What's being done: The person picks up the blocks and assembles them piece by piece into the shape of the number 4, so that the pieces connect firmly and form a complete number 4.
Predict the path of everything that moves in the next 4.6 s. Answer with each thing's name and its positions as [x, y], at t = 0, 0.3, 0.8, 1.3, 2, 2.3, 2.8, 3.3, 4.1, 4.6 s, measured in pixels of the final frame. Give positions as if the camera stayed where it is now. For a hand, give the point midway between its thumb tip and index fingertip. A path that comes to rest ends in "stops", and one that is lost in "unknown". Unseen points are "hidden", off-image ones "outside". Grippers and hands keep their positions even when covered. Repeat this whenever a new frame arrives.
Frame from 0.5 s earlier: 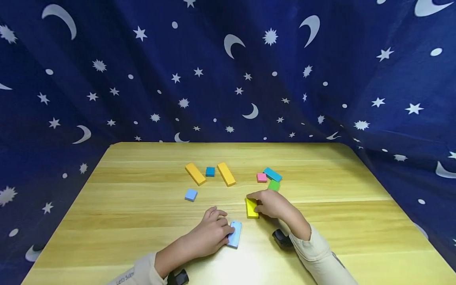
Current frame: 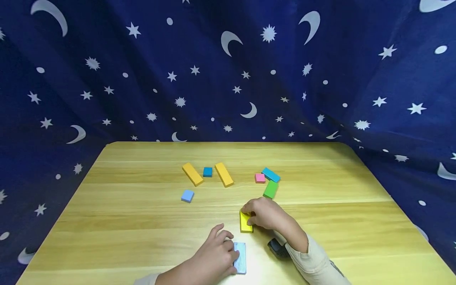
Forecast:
yellow rectangular block: [246, 221] [244, 230] [240, 234] stops
right hand: [251, 219] [248, 227] [243, 229] stops

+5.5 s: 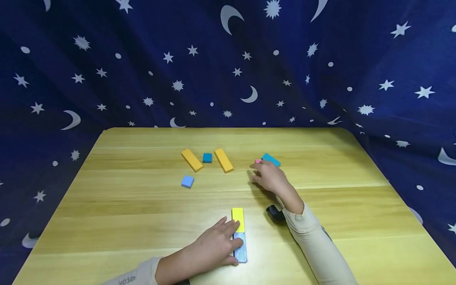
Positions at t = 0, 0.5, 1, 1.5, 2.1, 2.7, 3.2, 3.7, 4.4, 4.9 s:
pink square block: [259, 162] [258, 163] [247, 173] [242, 185] [239, 193] [237, 201] stops
left hand: [244, 258] [244, 258] [243, 257] [244, 256] [245, 256] [246, 254] [245, 244] [248, 237] [245, 232] [245, 232]
right hand: [256, 175] [259, 175] [252, 182] [250, 194] [249, 202] [248, 210] [247, 210] [248, 208] [247, 208] [250, 194]

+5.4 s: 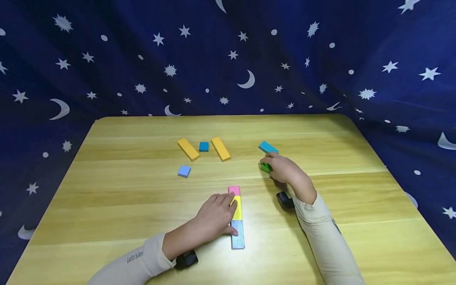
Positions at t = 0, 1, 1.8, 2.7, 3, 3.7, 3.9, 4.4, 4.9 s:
green rectangular block: [268, 165] [265, 177] [255, 187] [248, 190] stops
right hand: [271, 169] [267, 180] [257, 191] [249, 195] [249, 195] [248, 194] [248, 194] [248, 194] [256, 187]

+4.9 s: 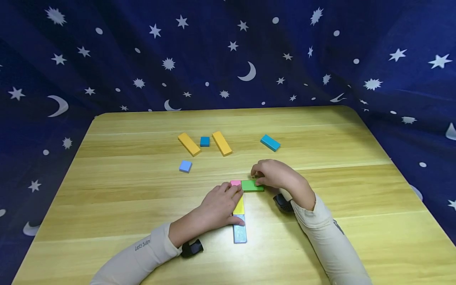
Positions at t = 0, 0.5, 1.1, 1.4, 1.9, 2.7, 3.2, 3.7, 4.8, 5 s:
long orange block: [222, 143] [222, 143] [222, 143] [222, 143] [222, 143] [221, 144] [225, 147] [232, 157] [235, 166] [235, 166]
right hand: [258, 183] [258, 186] [258, 188] [257, 186] [259, 188] [225, 143] [228, 152] [234, 163] [238, 171] [239, 171]

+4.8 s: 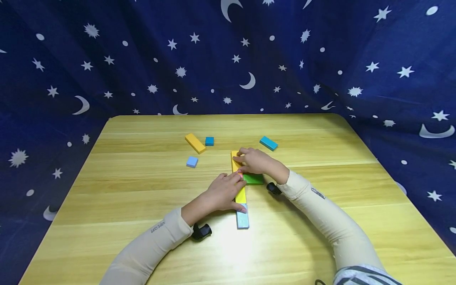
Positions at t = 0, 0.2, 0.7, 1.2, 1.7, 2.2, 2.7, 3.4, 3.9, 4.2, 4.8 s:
right hand: [240, 166] [241, 165] [245, 163] [244, 162] [244, 162] [243, 162] [242, 159] [241, 158] [242, 155] [243, 155] [246, 152]

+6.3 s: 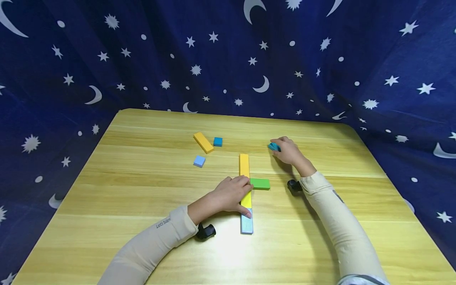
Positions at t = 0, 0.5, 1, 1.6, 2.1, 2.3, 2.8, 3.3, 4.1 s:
teal rectangular block: [276, 147] [276, 147] [275, 148] [270, 150] [257, 147] [248, 151] [236, 161] [234, 162] [229, 161]
right hand: [278, 146] [282, 147] [281, 148] [275, 150] [263, 147] [253, 150] [241, 158] stops

